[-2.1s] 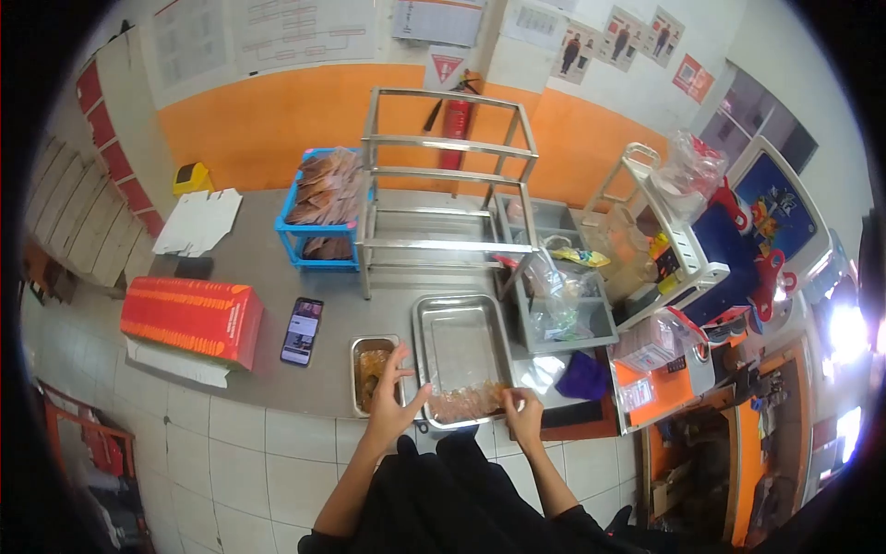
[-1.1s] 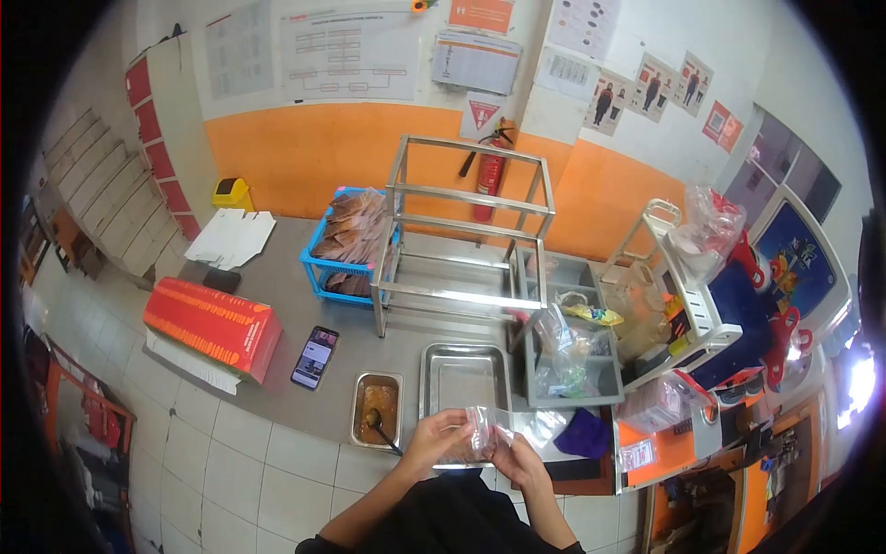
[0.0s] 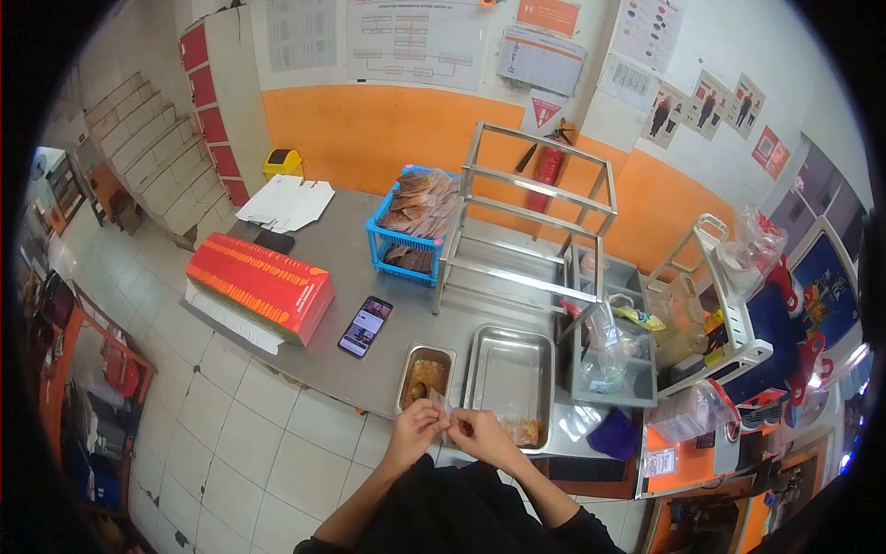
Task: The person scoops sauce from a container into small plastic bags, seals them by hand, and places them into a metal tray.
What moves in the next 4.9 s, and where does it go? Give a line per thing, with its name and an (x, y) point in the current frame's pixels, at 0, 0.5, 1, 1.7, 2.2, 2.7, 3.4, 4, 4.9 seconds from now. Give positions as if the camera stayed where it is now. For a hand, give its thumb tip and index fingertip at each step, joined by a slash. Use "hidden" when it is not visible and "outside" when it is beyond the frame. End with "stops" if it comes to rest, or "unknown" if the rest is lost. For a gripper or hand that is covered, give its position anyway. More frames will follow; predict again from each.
black ladle: (418, 393) (425, 393) (432, 393) (426, 403) (430, 404) (450, 388) (446, 397) (446, 394) (455, 397)
small clear plastic bag: (440, 407) (436, 418) (368, 416) (388, 433) (392, 439) stops
left hand: (445, 423)/(441, 411) (431, 431)/(427, 423) (373, 423)/(367, 406) (395, 443)/(395, 418) (397, 446)/(397, 417) (396, 444)/(390, 414) (402, 452)/(393, 418) (404, 456)/(397, 418) (401, 450)/(395, 430)
right hand: (449, 427)/(456, 427) (439, 414)/(456, 415) (445, 397)/(446, 395) (436, 401)/(433, 403) (449, 395)/(442, 402) (484, 370)/(470, 381) (470, 388)/(460, 393) (484, 377)/(467, 386) (499, 384)/(481, 392)

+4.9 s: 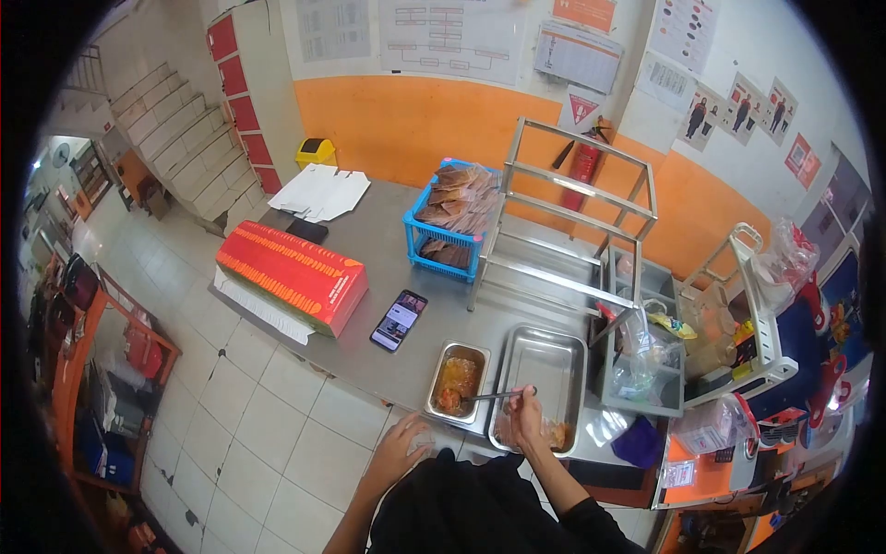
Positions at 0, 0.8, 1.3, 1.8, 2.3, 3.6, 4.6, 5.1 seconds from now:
black ladle: (486, 396) (483, 399) (490, 393) (477, 399) (484, 396) (480, 407) (494, 399) (497, 353)
small clear plastic bag: (425, 439) (429, 438) (415, 432) (430, 441) (423, 434) (408, 427) (412, 399) (441, 382)
left hand: (429, 449)/(425, 428) (433, 447)/(428, 429) (423, 442)/(410, 414) (430, 454)/(425, 413) (429, 447)/(418, 415) (417, 439)/(402, 413) (420, 408)/(404, 375) (443, 394)/(433, 358)
right hand: (531, 386)/(512, 392) (526, 389)/(508, 394) (532, 386)/(516, 391) (507, 387)/(490, 396) (527, 384)/(510, 391) (526, 406)/(510, 408) (538, 396)/(522, 398) (548, 309)/(533, 323)

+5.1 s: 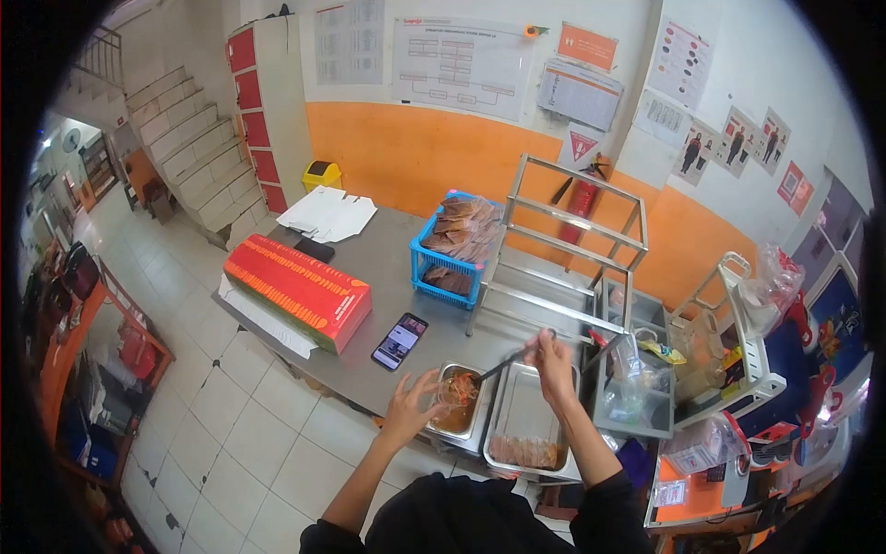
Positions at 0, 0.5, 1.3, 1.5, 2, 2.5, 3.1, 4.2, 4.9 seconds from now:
black ladle: (496, 370) (462, 377) (478, 381) (476, 393) (476, 394) (477, 392) (478, 405) (446, 444) (446, 444)
small clear plastic bag: (442, 396) (447, 397) (446, 398) (448, 399) (449, 400) (450, 398) (438, 394) (487, 387) (517, 413)
left hand: (443, 408)/(436, 373) (454, 400)/(439, 365) (456, 403)/(440, 367) (456, 403)/(439, 367) (458, 405)/(440, 366) (459, 403)/(440, 364) (440, 404)/(418, 369) (478, 384)/(479, 376) (489, 394)/(479, 356)
right hand: (544, 330)/(529, 344) (459, 381)/(461, 375) (485, 373)/(484, 371) (483, 396)/(485, 394) (490, 394)/(493, 394) (496, 389)/(495, 389) (512, 393)/(495, 395) (498, 384)/(497, 376) (511, 411)/(513, 408)

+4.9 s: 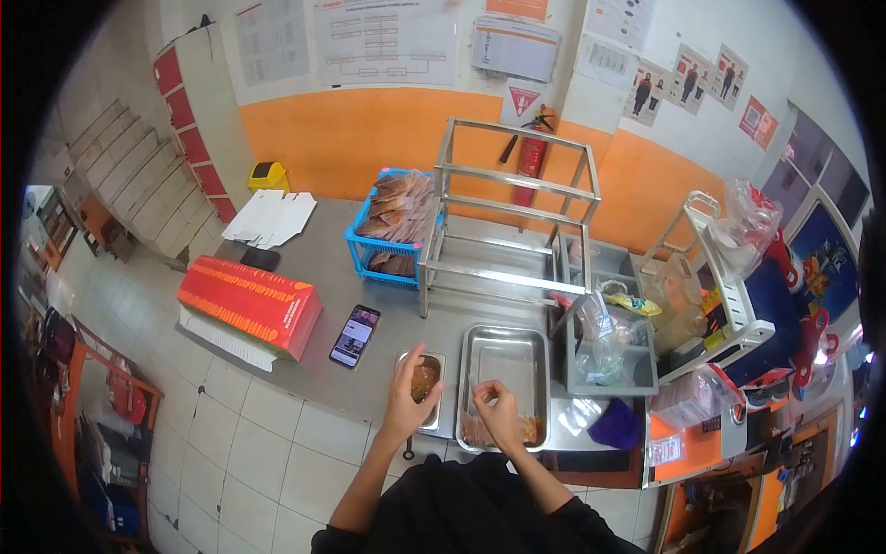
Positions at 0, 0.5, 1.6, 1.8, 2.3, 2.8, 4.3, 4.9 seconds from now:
black ladle: (410, 443) (410, 443) hidden hidden hidden hidden (403, 426) (396, 425)
small clear plastic bag: hidden (581, 411) (435, 398) (439, 408) (423, 400) (423, 401) (366, 437) (363, 441)
left hand: (440, 385)/(422, 346) (432, 393)/(430, 378) (436, 400)/(435, 391) (435, 403)/(433, 395) (431, 412)/(428, 403) (419, 414)/(419, 404) (376, 444)/(368, 423) (373, 448)/(365, 428)
right hand: (474, 394)/(476, 391) (578, 413)/(589, 403) (495, 393)/(498, 378) (436, 424)/(444, 408) (435, 419)/(438, 415) (432, 408)/(444, 409) (414, 478)/(406, 472) (405, 459)/(391, 456)

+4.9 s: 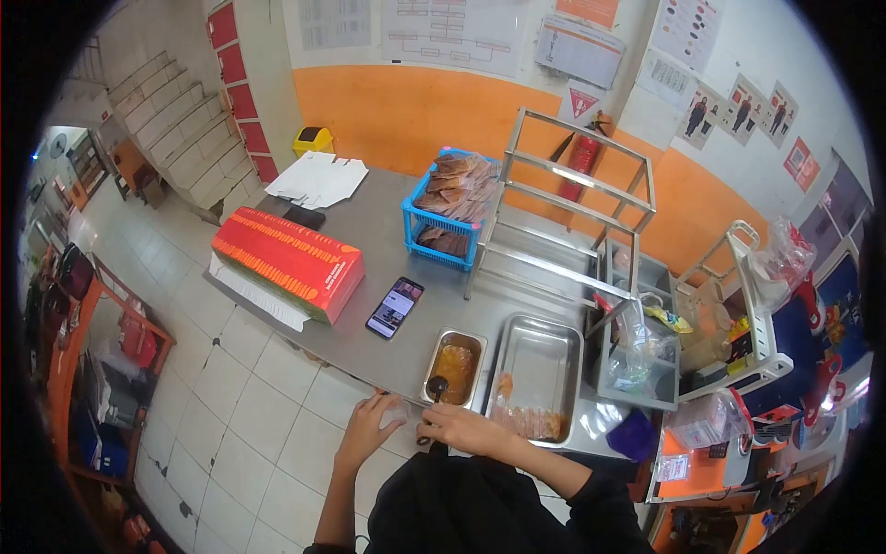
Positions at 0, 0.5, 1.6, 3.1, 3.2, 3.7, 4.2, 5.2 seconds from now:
black ladle: (435, 402) (463, 394) (466, 386) (477, 380) (477, 380) (486, 384) (475, 398) (483, 388)
small clear plastic bag: (395, 414) (397, 409) (423, 429) (422, 431) (418, 432) (404, 421) (403, 412) (398, 406)
left hand: (404, 422)/(399, 401) (405, 420)/(400, 399) (429, 440)/(427, 407) (428, 446)/(425, 407) (424, 444)/(420, 406) (415, 430)/(404, 398) (414, 424)/(399, 390) (408, 416)/(388, 381)
right hand: (438, 437)/(425, 432) (466, 401)/(462, 398) (477, 375)/(467, 383) (508, 362)/(495, 370) (510, 363)/(497, 371) (517, 372)/(506, 377) (513, 392)/(497, 399) (513, 387)/(505, 390)

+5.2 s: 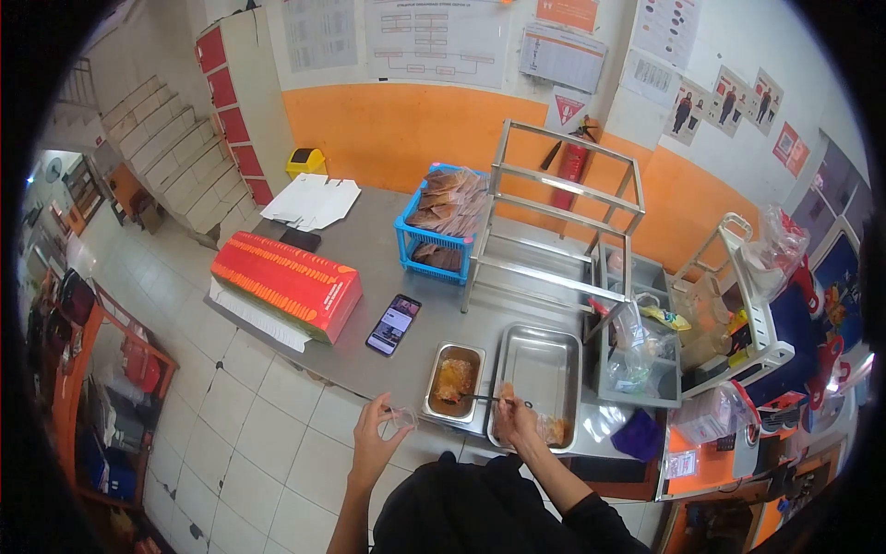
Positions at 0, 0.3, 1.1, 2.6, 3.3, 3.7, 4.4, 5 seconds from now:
black ladle: (485, 399) (485, 395) (498, 346) (511, 352) (454, 423) stops
small clear plastic bag: (400, 420) (405, 410) (439, 375) (439, 381) (448, 381) (450, 381) (463, 369) (455, 371)
left hand: (410, 429)/(389, 396) (413, 421)/(392, 387) (445, 389)/(431, 346) (443, 388)/(421, 345) (457, 394)/(433, 343) (458, 389)/(423, 343) (442, 363)/(449, 356) (437, 359)/(439, 349)
right hand: (514, 396)/(507, 399) (522, 387)/(508, 392) (537, 314)/(526, 327) (552, 330)/(537, 340) (445, 377)/(450, 372) (476, 366)/(473, 365) (481, 352)/(481, 348) (475, 358)/(476, 355)

